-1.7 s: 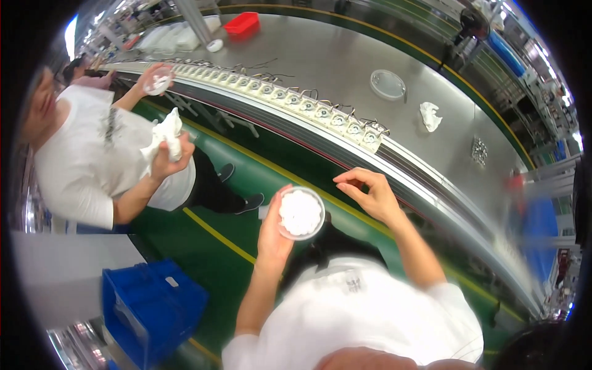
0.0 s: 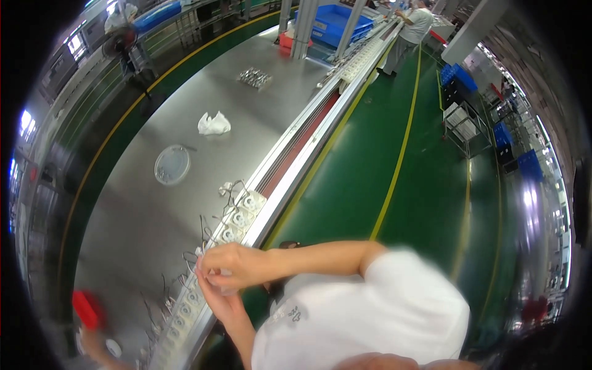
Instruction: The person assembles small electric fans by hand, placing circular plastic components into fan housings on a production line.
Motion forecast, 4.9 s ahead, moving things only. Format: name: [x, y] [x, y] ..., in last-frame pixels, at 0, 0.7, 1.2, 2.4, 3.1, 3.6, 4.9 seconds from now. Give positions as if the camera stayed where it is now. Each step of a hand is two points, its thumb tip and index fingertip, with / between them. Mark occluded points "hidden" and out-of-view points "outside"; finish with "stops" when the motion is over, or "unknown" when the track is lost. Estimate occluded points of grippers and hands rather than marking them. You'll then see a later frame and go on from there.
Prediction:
clear plastic cup of white parts: [213, 274] [200, 290] [186, 307] [186, 325] [200, 322] [203, 318] [195, 337]
left hand: [197, 276]/[201, 260] [174, 294]/[180, 277] [162, 313]/[166, 296] [165, 329]/[167, 313] [178, 327]/[180, 311] [182, 323]/[183, 308] [177, 343]/[176, 329]
right hand: [215, 281]/[210, 276] [257, 213]/[256, 210] [238, 245]/[234, 243] [239, 243]/[232, 242] [237, 237]/[232, 237] [207, 314]/[198, 309] [186, 310]/[183, 305]

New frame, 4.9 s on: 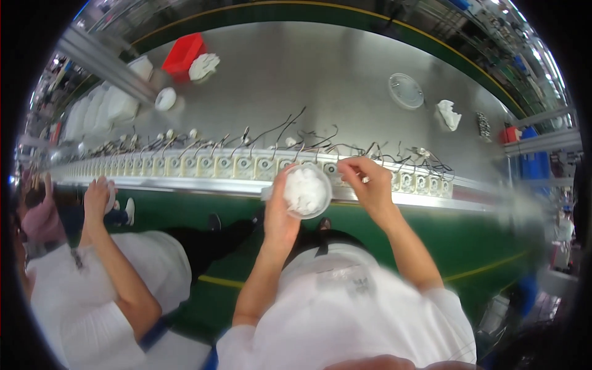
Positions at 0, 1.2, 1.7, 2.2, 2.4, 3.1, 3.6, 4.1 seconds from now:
clear plastic cup of white parts: [305, 191] [279, 161] [283, 183] [272, 187] [275, 188] [322, 190] [323, 188] [292, 183]
left hand: [282, 172]/[295, 163] [249, 148]/[263, 135] [257, 168]/[271, 156] [244, 172]/[259, 161] [250, 172]/[266, 162] [303, 168]/[315, 161] [308, 170]/[317, 163] [267, 164]/[280, 155]
right hand: [346, 170]/[347, 164] [369, 175]/[371, 175] [369, 178]/[367, 174] [371, 169]/[368, 166] [404, 176]/[406, 172] [334, 176]/[337, 164] [348, 172]/[348, 166] [386, 183]/[388, 178]

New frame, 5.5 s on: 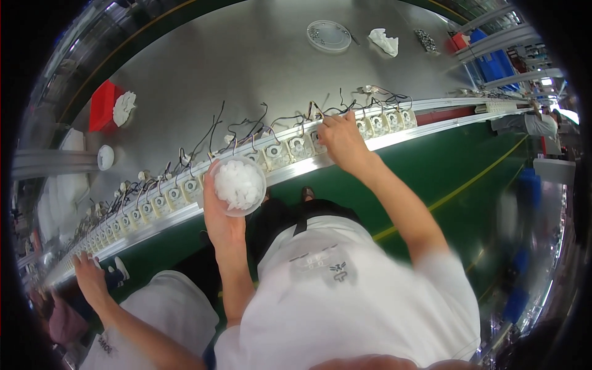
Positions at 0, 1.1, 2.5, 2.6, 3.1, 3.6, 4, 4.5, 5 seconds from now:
clear plastic cup of white parts: [238, 185] [220, 176] hidden hidden [191, 93] stops
left hand: [205, 177]/[219, 162] [187, 175]/[197, 153] [197, 52]/[201, 33] [199, 43]/[209, 11] [152, 75]/[168, 12] [173, 181]/[163, 156] [104, 198]/[92, 184] [106, 165]/[105, 170] [112, 161]/[112, 158]
right hand: [326, 138]/[326, 138] [311, 141]/[314, 139] [310, 107]/[311, 104] [311, 100]/[312, 96] [331, 117]/[334, 114] [340, 121]/[343, 119] [316, 110]/[318, 110] [320, 119]/[320, 115] [286, 112]/[284, 109]

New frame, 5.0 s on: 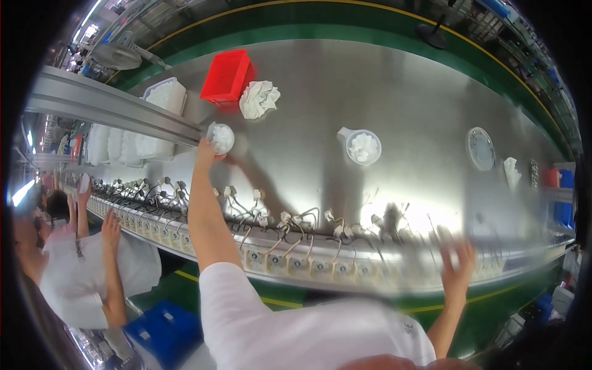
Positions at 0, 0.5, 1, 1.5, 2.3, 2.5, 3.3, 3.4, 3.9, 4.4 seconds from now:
clear plastic cup of white parts: [220, 139] [367, 239] [386, 312] [356, 315] [358, 295] [353, 300] [352, 292] [352, 297] [364, 309] [365, 313]
left hand: [214, 140]/[213, 136] [327, 194]/[332, 182] [363, 239]/[382, 230] [335, 235]/[353, 224] [342, 227]/[360, 216] [329, 228]/[344, 219] [336, 228]/[357, 224] [334, 230]/[356, 227] [350, 246]/[364, 236] [337, 240]/[353, 226]
right hand: [447, 246]/[449, 245] [394, 200]/[371, 187] [397, 233]/[370, 239] [378, 268]/[379, 259] [408, 265]/[409, 254] [405, 269]/[409, 262] [403, 275]/[405, 271] [403, 274]/[405, 271] [382, 279]/[383, 276] [425, 272]/[430, 266]

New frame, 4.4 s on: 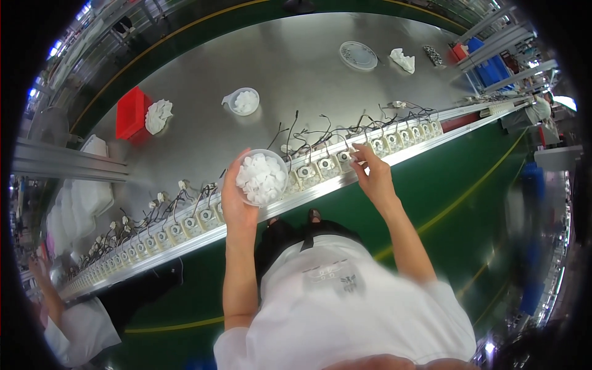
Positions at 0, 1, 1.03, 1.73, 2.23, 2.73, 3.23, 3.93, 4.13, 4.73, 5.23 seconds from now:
clear plastic cup of white parts: [261, 178] [275, 190] [275, 190] [271, 186] [264, 184] [267, 185] [248, 181] [253, 184] [248, 189] [232, 197] [233, 202]
left hand: [236, 163]/[249, 150] [251, 175]/[262, 164] [252, 175]/[262, 164] [249, 172]/[260, 160] [244, 170]/[253, 158] [244, 170]/[254, 158] [222, 168]/[235, 155] [228, 172]/[239, 160] [227, 175]/[237, 164] [213, 184]/[224, 173] [210, 189]/[221, 177]
right hand: [354, 161]/[353, 153] [314, 177]/[314, 170] [309, 182]/[308, 175] [292, 183]/[292, 176] [285, 180]/[286, 172] [277, 175]/[277, 168] [315, 179]/[312, 169] [317, 186]/[312, 176] [288, 186]/[286, 175] [233, 210]/[229, 200] [235, 194]/[234, 195]

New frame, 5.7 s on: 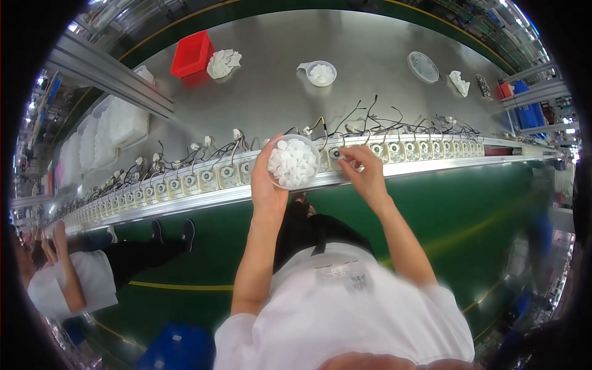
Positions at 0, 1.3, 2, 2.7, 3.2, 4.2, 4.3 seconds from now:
clear plastic cup of white parts: [293, 162] [282, 172] [279, 162] [274, 164] [284, 173] [261, 162] [257, 161]
left hand: [271, 144]/[283, 135] [266, 152]/[277, 144] [264, 140]/[277, 135] [255, 142]/[270, 136] [268, 150]/[280, 143] [243, 142]/[257, 135] [237, 140]/[251, 133]
right hand: [344, 161]/[344, 150] [294, 164]/[288, 154] [357, 162]/[362, 150] [358, 167]/[360, 155] [304, 172]/[301, 160] [324, 162]/[325, 157] [323, 164]/[326, 157]

